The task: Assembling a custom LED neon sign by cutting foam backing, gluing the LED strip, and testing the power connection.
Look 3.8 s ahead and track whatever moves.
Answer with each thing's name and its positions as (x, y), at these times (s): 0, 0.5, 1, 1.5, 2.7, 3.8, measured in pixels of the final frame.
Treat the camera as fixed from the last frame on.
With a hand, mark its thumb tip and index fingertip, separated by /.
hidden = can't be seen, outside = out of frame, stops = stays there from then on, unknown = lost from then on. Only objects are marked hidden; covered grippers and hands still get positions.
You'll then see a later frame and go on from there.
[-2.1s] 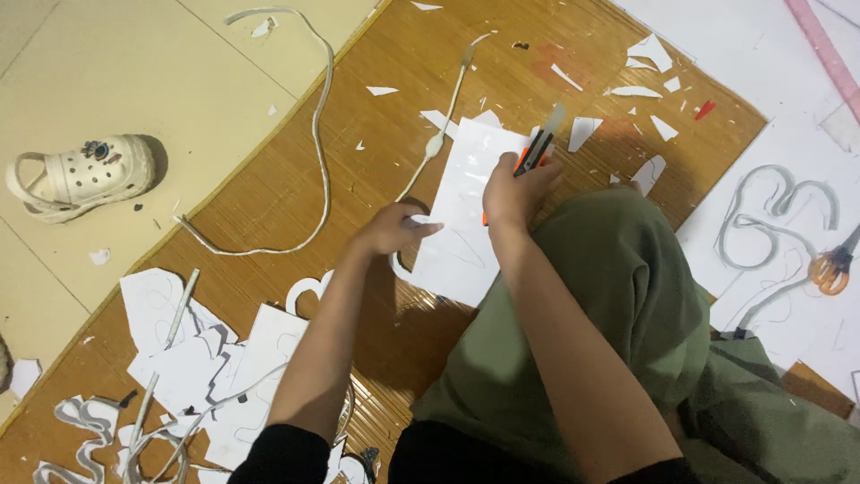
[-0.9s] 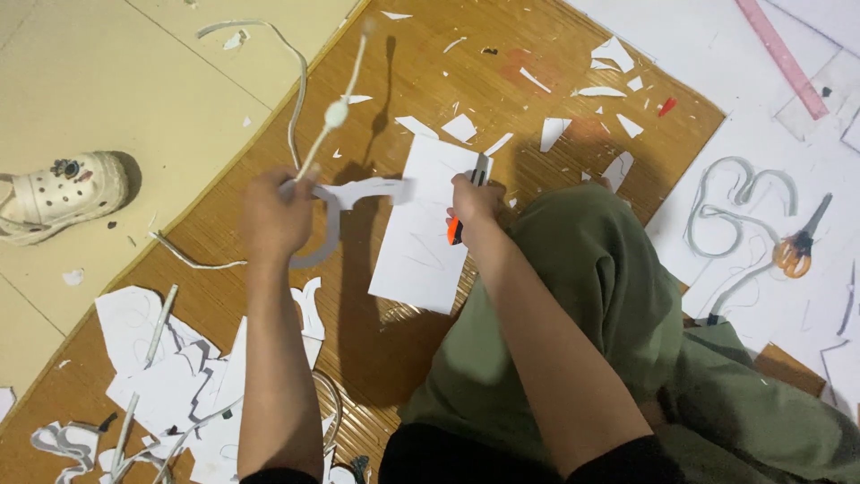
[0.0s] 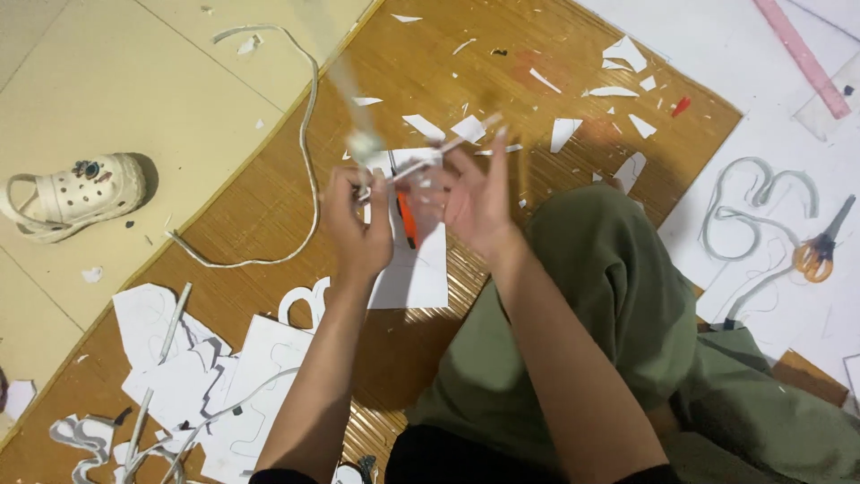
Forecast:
white power cable with inline switch: (363, 145) (361, 215) (318, 189) (224, 138) (256, 54) (578, 4)
white loop-shaped foam cutout: (403, 172) (433, 164) (430, 169) (396, 167) (454, 145) (451, 138)
left hand: (383, 174)/(377, 189) (311, 161)/(332, 174) (331, 162)/(369, 184) (321, 144)/(355, 177) (366, 115)/(394, 143) (536, 62)/(517, 93)
right hand: (505, 132)/(428, 147) (522, 119)/(473, 156) (483, 138)/(444, 146) (514, 149)/(548, 132) (483, 155)/(467, 175) (843, 247)/(857, 220)

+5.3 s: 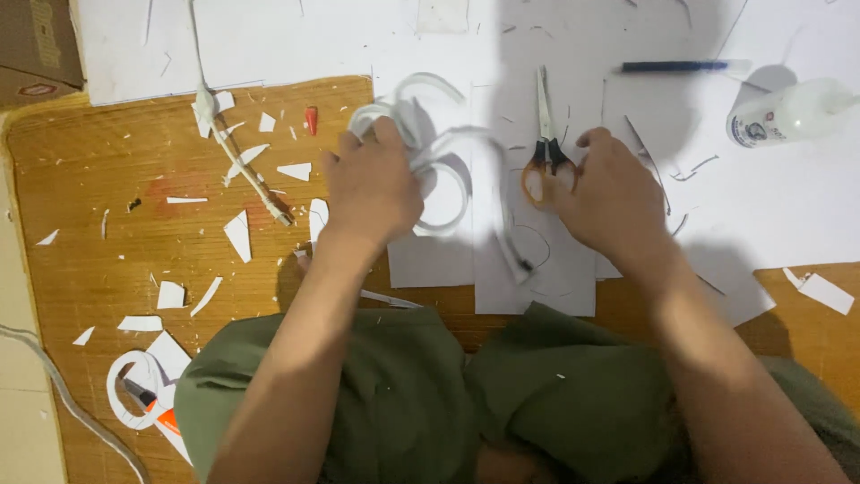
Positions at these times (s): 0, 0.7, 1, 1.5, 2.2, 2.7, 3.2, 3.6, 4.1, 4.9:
curved white LED strip on foam backing: (433, 168) (446, 174) (454, 193) (463, 197) (488, 219) (512, 215) (458, 200) (443, 150) (455, 166) (452, 158)
orange-handled scissors: (547, 151) (575, 131) (590, 139) stops
left hand: (413, 180)/(393, 150) (432, 195)/(415, 150) (412, 162)/(386, 119) (422, 173)/(395, 151) (442, 135)/(430, 174) (447, 121)/(457, 130) (410, 117)/(419, 128) (350, 91)/(365, 96) (380, 152)/(373, 145) (377, 142)/(370, 131)
right hand: (556, 177)/(587, 153) (591, 162)/(608, 126) (594, 205)/(588, 196) (594, 231)/(594, 208) (563, 210)/(567, 216) (615, 180)/(614, 157) (549, 238)/(563, 208) (627, 128)/(613, 133) (658, 82)/(643, 84) (630, 98)/(637, 95)

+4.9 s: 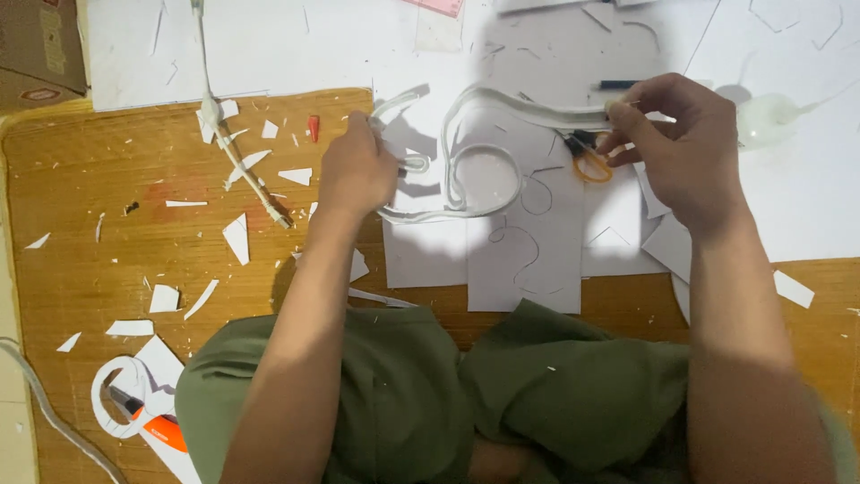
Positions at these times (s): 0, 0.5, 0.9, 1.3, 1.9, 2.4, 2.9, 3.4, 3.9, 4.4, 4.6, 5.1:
curved white LED strip on foam backing: (451, 164) (436, 150) (441, 136) (447, 124) (447, 127) (448, 124) (443, 131) (437, 209) (445, 183) (456, 190) (462, 184) (474, 206)
orange-handled scissors: (578, 142) (578, 142) (578, 142) (578, 142) (578, 142) (578, 142) (578, 142) (583, 135) (584, 140) (573, 133) (618, 108) (602, 106)
left hand: (380, 150)/(373, 140) (354, 99)/(360, 79) (350, 84)/(362, 69) (333, 77)/(366, 75) (346, 101)/(323, 73) (351, 100)/(316, 76) (358, 110)/(322, 78) (413, 156)/(396, 131) (402, 117)/(392, 135) (375, 79)/(438, 131) (346, 71)/(437, 122) (420, 101)/(455, 138)
right hand: (612, 110)/(619, 107) (605, 121)/(608, 126) (605, 123)/(615, 107) (641, 97)/(631, 89) (644, 96)/(637, 83) (633, 99)/(629, 85) (621, 121)/(614, 115) (598, 160)/(632, 160) (586, 166)/(608, 157) (576, 162)/(588, 136) (593, 136)/(596, 117) (570, 115)/(585, 133)

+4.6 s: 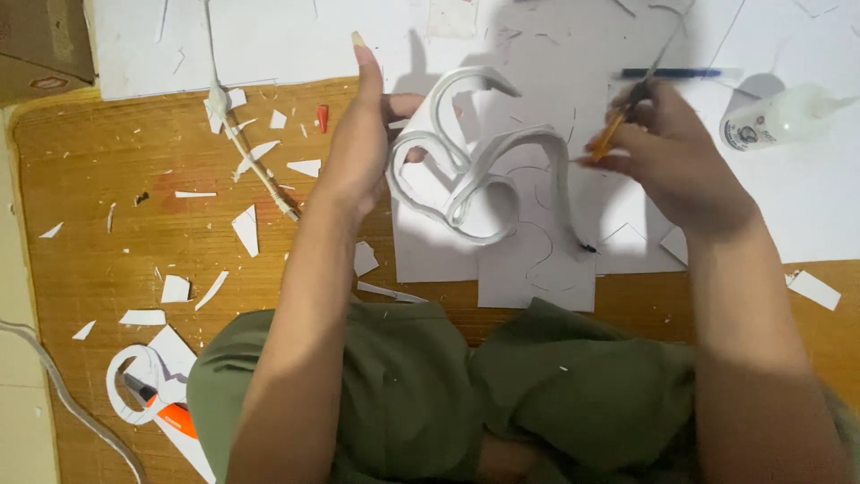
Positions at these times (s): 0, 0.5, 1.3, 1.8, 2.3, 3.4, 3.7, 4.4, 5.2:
curved white LED strip on foam backing: (470, 175) (483, 197) (472, 44) (576, 87) (482, 42) (532, 111) (521, 114) (519, 117) (505, 93)
orange-handled scissors: (637, 94) (622, 90) (612, 123) (698, 86) (656, 130) (634, 112) (626, 118) (631, 100) (648, 102)
left hand: (353, 57)/(445, 111) (429, 88)/(464, 127) (372, 61)/(427, 34) (507, 156)/(529, 114) (449, 107)/(452, 61) (386, 59)/(464, 81) (366, 48)/(455, 58) (417, 66)/(461, 93) (422, 60)/(448, 69)
right hand: (606, 125)/(610, 106) (583, 103)/(599, 122) (590, 115)/(581, 130) (627, 87)/(662, 108) (608, 134)/(619, 151) (598, 128)/(581, 118) (588, 131)/(571, 120) (613, 106)/(598, 105) (604, 118)/(587, 78)

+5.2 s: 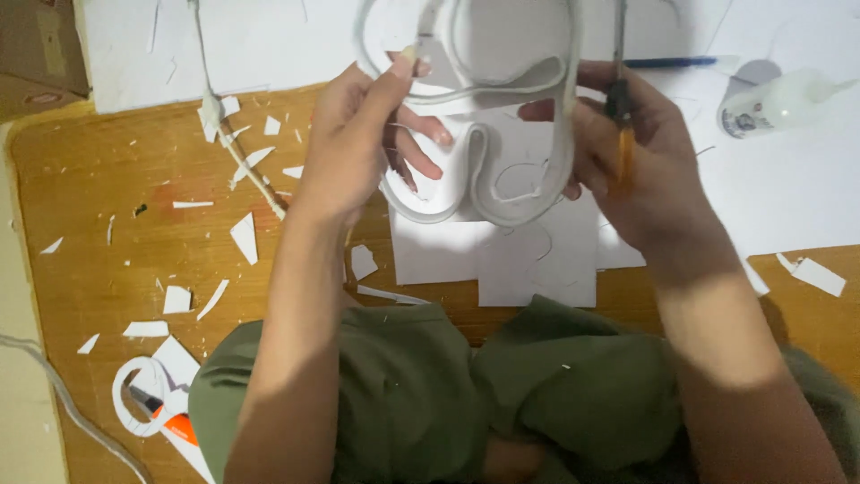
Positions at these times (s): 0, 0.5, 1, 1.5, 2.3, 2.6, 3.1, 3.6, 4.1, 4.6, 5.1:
curved white LED strip on foam backing: (484, 97) (448, 111) (445, 133) (450, 165) (440, 232) (444, 234) (441, 228) (448, 227) (463, 247) (461, 250) (475, 237)
orange-handled scissors: (619, 102) (572, 132) (550, 140) (597, 113) (509, 178) (510, 167) (522, 157) (529, 158) (561, 120) (563, 124) (606, 105)
left hand: (397, 68)/(428, 75) (373, 56)/(396, 96) (360, 56)/(386, 104) (338, 42)/(397, 101) (419, 88)/(415, 113) (405, 79)/(431, 120) (429, 88)/(446, 123) (436, 81)/(451, 117) (489, 140)/(498, 127) (481, 144)/(482, 114) (484, 166)/(471, 174)
right hand: (584, 118)/(566, 78) (524, 149)/(513, 121) (513, 153)/(491, 143) (544, 128)/(549, 119) (481, 212)/(488, 197) (475, 175)/(481, 184) (483, 156)/(501, 172) (486, 162)/(503, 162) (517, 126)/(523, 130) (526, 128)/(538, 132) (569, 102)/(572, 110)

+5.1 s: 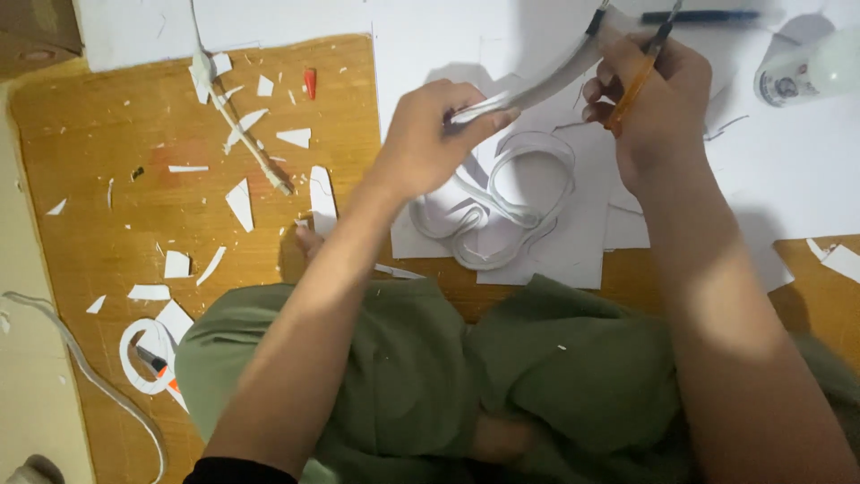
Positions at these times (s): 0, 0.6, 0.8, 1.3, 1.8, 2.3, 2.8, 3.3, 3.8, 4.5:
curved white LED strip on foam backing: (490, 199) (493, 197) (495, 200) (492, 206) (486, 220) (480, 207) (471, 202) (473, 216) (469, 210) (468, 219)
orange-handled scissors: (656, 46) (659, 40) (660, 37) (659, 26) (616, 60) (614, 82) (585, 160) (579, 158) (569, 148) (567, 153)
left hand: (505, 118)/(489, 128) (522, 111)/(513, 127) (516, 104)/(515, 134) (498, 88)/(480, 152) (538, 119)/(514, 120) (504, 78)/(492, 121) (493, 60)/(472, 129) (486, 72)/(466, 142) (478, 53)/(454, 134) (480, 56)/(451, 133)
right hand: (610, 42)/(613, 52) (616, 32)/(611, 54) (613, 28)/(609, 49) (588, 14)/(639, 25) (565, 44)/(590, 67) (577, 65)/(567, 69) (535, 177)/(549, 165) (556, 169)/(529, 174) (547, 162)/(548, 212) (545, 162)/(554, 219)

